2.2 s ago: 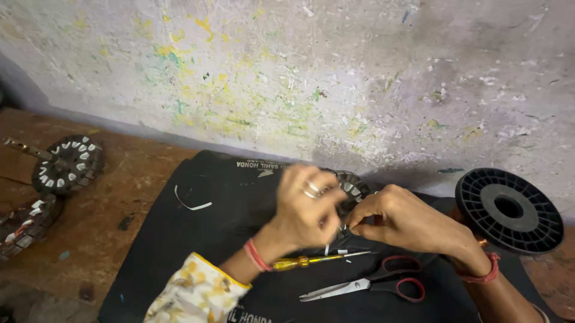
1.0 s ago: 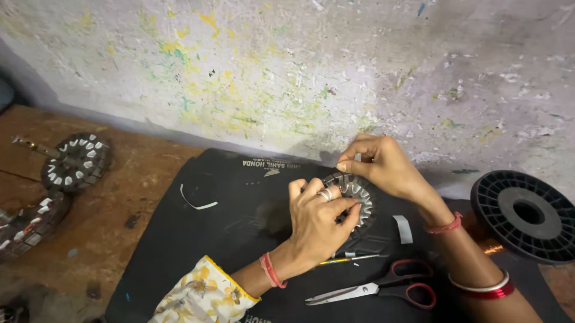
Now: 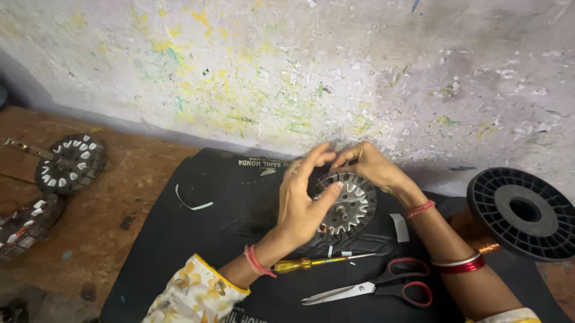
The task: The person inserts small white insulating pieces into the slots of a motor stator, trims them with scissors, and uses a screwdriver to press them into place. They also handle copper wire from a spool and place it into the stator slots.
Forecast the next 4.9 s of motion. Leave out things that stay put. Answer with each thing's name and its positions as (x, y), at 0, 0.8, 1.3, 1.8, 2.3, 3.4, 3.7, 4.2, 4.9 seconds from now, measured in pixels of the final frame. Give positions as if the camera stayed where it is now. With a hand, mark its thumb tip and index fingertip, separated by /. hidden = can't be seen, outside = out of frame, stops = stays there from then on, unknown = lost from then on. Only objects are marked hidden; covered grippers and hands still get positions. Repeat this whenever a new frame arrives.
thin copper wire strand: (325, 176) (342, 166) (346, 166) (366, 168) (361, 202) (366, 223) (365, 223) (362, 225) (351, 224)
left hand: (334, 187)/(324, 151) (344, 191)/(336, 162) (342, 187)/(341, 175) (324, 169)/(337, 161) (337, 191)/(339, 168) (343, 196)/(347, 183) (340, 198)/(345, 188) (346, 186)/(331, 149) (346, 189)/(325, 171)
right hand: (337, 175)/(333, 171) (352, 164)/(351, 162) (353, 168)/(349, 165) (374, 166)/(370, 163) (367, 205)/(362, 200) (373, 228)/(367, 220) (372, 228)/(370, 221) (369, 230)/(368, 224) (360, 226)/(354, 219)

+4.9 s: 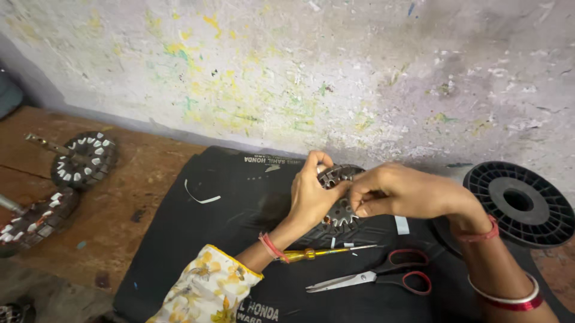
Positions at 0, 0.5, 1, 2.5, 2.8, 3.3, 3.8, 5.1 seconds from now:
thin copper wire strand: (353, 214) (340, 172) (337, 164) (339, 163) (340, 161) (336, 161) (341, 164) (344, 165)
left hand: (349, 182)/(328, 165) (353, 182)/(330, 160) (348, 184)/(329, 158) (346, 186)/(345, 181) (346, 187)/(346, 182) (347, 188)/(347, 182) stops
right hand: (362, 215)/(357, 210) (345, 171)/(343, 175) (342, 161)/(342, 163) (342, 159)/(340, 164) (343, 157)/(341, 160) (340, 164)/(334, 165) (346, 179)/(337, 177) (345, 181)/(343, 182)

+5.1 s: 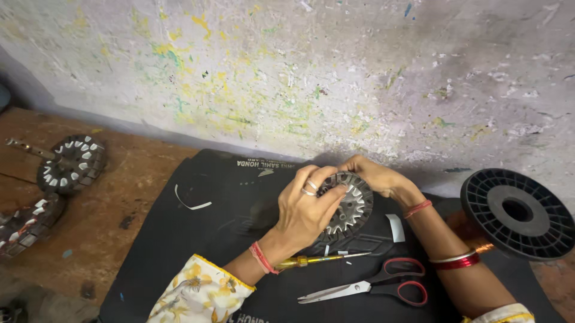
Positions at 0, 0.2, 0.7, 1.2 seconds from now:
thin copper wire strand: (338, 170) (337, 170) (340, 169) (351, 167)
right hand: (339, 186)/(337, 187) (340, 186)/(338, 187) (346, 184)/(339, 183) (358, 165)/(357, 161)

